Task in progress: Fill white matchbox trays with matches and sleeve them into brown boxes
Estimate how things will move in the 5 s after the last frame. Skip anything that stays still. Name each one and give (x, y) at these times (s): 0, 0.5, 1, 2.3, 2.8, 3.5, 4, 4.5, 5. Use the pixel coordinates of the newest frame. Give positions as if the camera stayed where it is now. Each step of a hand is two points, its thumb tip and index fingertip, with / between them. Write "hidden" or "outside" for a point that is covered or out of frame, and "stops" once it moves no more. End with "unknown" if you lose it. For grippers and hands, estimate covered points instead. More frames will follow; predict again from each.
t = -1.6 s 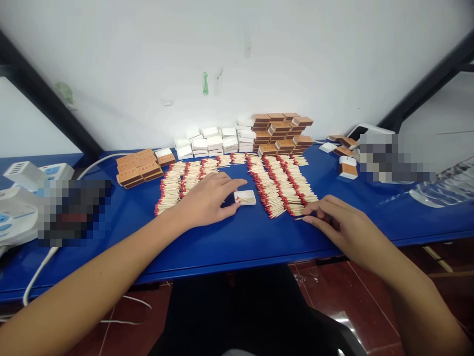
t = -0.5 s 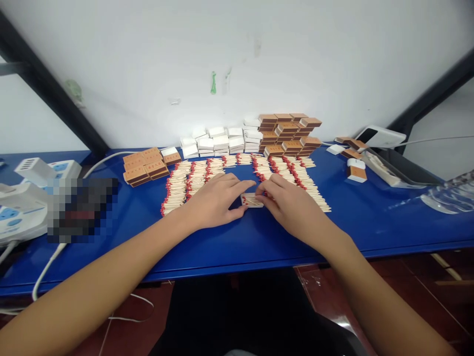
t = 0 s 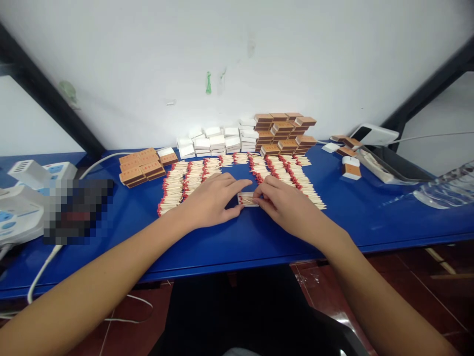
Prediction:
red-tipped wooden match: hidden hidden (282, 220) (279, 219) (279, 222) (275, 221) (249, 197) hidden hidden
red-tipped wooden match: hidden hidden hidden hidden hidden hidden hidden (282, 218) (261, 197)
right hand: (257, 196)/(257, 203) (290, 217)/(284, 217) (285, 217)/(281, 221) (277, 212)/(277, 219) (279, 218)/(280, 226) (276, 216)/(278, 224) (258, 193)/(257, 199) (286, 216)/(283, 220) (269, 197)/(270, 203)

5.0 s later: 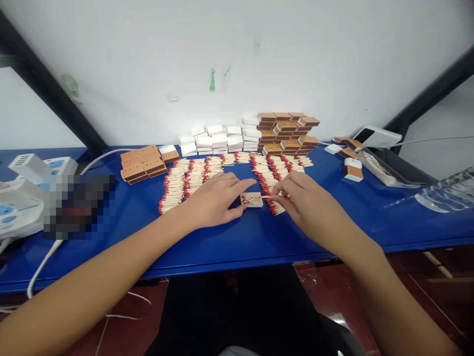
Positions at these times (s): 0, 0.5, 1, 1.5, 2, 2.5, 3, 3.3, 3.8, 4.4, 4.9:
red-tipped wooden match: (264, 197) (252, 198) (252, 200) hidden hidden hidden hidden hidden hidden hidden hidden
red-tipped wooden match: hidden hidden hidden hidden hidden hidden hidden hidden (282, 212) (249, 198) hidden
right hand: (271, 197)/(272, 202) (262, 193)/(259, 198) (258, 196)/(259, 201) (252, 196)/(255, 200) (251, 198)/(255, 201) (279, 201)/(279, 205) (288, 211)/(283, 212) (287, 212)/(281, 214) (286, 213)/(283, 217) (255, 195)/(254, 200) (255, 199)/(258, 201)

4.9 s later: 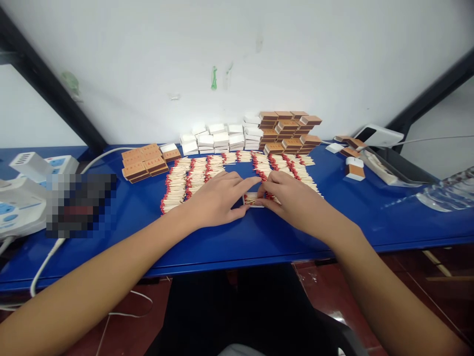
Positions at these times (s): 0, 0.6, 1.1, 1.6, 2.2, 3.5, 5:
right hand: (257, 198)/(260, 200) (258, 197)/(260, 201) (254, 197)/(255, 200) (261, 194)/(260, 200) (291, 209)/(283, 210) (283, 212)/(280, 217) (287, 209)/(280, 208)

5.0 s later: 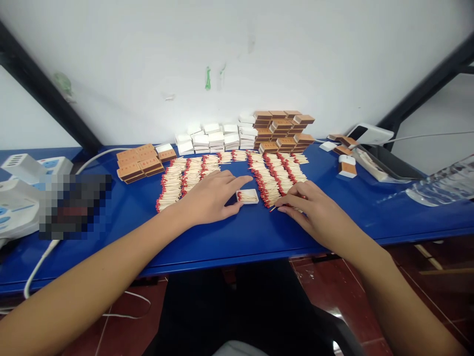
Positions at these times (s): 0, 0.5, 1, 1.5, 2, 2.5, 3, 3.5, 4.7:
red-tipped wooden match: (276, 207) (275, 207) (273, 206) (250, 195) hidden hidden hidden hidden hidden
red-tipped wooden match: hidden hidden hidden hidden hidden hidden (276, 205) (263, 196) hidden
left hand: (240, 199)/(252, 181) (240, 200)/(251, 181) (241, 200)/(253, 181) (240, 200)/(253, 180) (240, 199)/(250, 183) (241, 201)/(252, 182) (241, 201)/(252, 182) (240, 201)/(253, 181) (241, 200)/(248, 190)
right hand: (281, 207)/(274, 206) (280, 205)/(273, 206) (274, 203)/(274, 209) (257, 191)/(255, 197) (279, 205)/(275, 208) (276, 205)/(278, 208) (277, 204)/(279, 208) (267, 197)/(271, 202) (283, 210)/(277, 210)

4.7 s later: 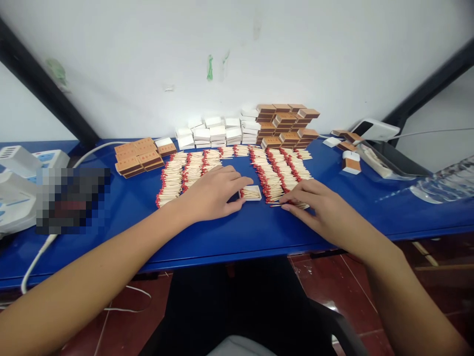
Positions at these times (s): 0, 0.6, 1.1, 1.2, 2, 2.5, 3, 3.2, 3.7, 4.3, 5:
red-tipped wooden match: (278, 205) (263, 195) (254, 192) (253, 192) hidden hidden hidden hidden hidden hidden hidden
red-tipped wooden match: hidden hidden hidden hidden hidden hidden hidden hidden hidden (280, 204) (268, 198)
left hand: (244, 197)/(251, 186) (243, 197)/(255, 180) (243, 198)/(256, 179) stops
right hand: (286, 207)/(280, 207) (271, 195)/(275, 200) (261, 190)/(264, 196) (262, 191)/(264, 196) (253, 190)/(255, 194) (250, 193)/(259, 198) (251, 190)/(258, 196) (250, 192)/(257, 195) (285, 200)/(281, 201) (284, 202)/(285, 208) (275, 197)/(275, 201)

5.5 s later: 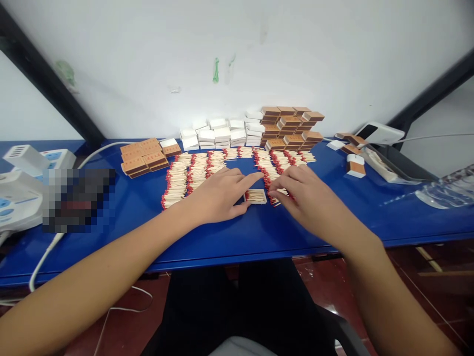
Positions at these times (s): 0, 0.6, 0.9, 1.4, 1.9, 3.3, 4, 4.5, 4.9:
red-tipped wooden match: hidden (280, 205) (278, 205) (255, 194) hidden hidden hidden hidden hidden
red-tipped wooden match: hidden hidden hidden hidden (278, 202) (277, 202) (261, 194) hidden hidden
right hand: (274, 192)/(271, 197) (283, 203)/(279, 205) (280, 204)/(281, 209) (261, 192)/(260, 198) (283, 201)/(277, 203) (278, 200)/(272, 201) (266, 194)/(266, 199) (282, 192)/(280, 195) (277, 194)/(280, 201)

